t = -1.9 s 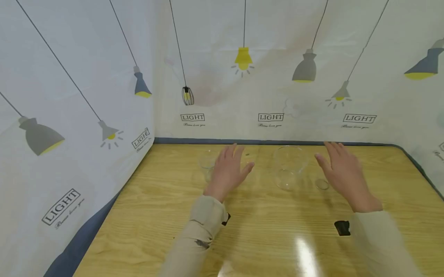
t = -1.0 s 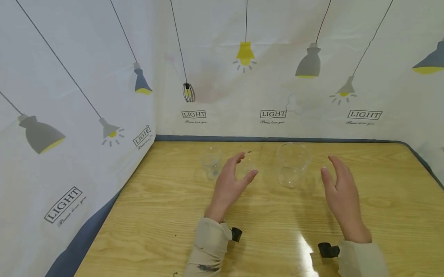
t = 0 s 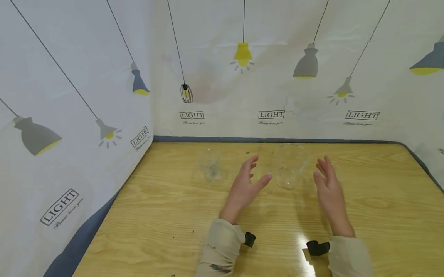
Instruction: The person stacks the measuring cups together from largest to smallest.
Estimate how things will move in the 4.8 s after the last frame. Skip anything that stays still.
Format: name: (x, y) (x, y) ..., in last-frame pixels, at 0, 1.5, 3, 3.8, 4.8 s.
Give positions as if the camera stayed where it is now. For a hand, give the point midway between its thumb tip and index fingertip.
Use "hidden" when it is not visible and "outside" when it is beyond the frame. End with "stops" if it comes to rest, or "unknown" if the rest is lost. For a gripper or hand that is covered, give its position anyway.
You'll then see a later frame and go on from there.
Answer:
large clear measuring cup: (290, 165) (290, 165) (288, 170) (286, 173) (285, 177)
left hand: (262, 164) (276, 170) (275, 172) (273, 171) (270, 172)
right hand: (316, 162) (301, 165) (294, 168) (291, 170) (286, 172)

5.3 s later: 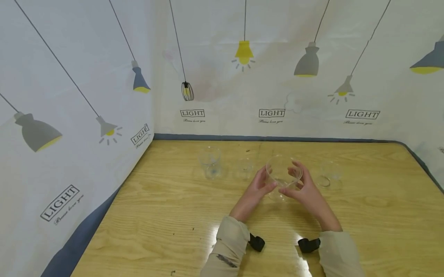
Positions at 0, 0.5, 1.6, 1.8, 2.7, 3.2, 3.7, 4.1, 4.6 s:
large clear measuring cup: (284, 177) (282, 179) (277, 185) (276, 186) (274, 189) (273, 189) (272, 190) (271, 190) (267, 191)
left hand: (270, 172) (267, 174) (266, 179) (265, 180) (261, 180) (261, 180) unknown
right hand: (285, 172) (282, 175) (277, 180) (276, 180) (273, 184) (272, 184) (271, 185) (270, 186) (268, 188)

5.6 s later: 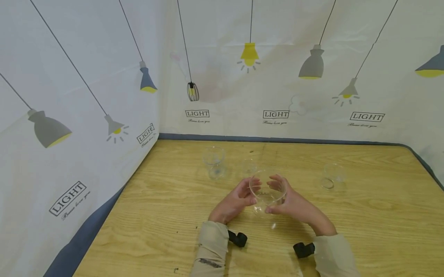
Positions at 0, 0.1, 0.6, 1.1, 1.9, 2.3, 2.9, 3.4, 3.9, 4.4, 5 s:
left hand: (256, 187) (256, 187) (256, 187) (255, 186) (253, 184) (251, 181) (248, 180) (245, 178) (242, 175) stops

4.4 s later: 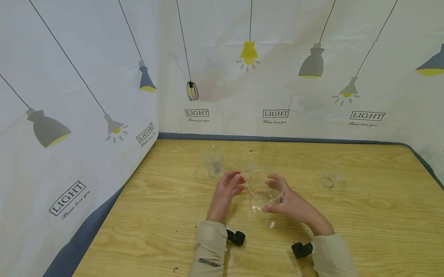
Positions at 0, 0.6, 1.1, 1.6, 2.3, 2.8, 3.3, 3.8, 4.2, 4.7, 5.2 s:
left hand: (239, 173) (239, 173) (236, 172) (234, 171) (230, 170) (228, 170) (224, 169) (222, 168) (220, 169) (216, 169) (214, 167)

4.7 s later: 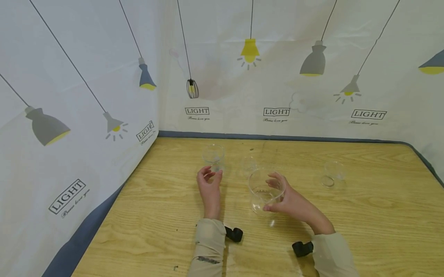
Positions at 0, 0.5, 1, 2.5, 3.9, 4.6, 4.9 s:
left hand: (216, 167) (214, 166) (213, 164) (213, 159) (214, 155) stops

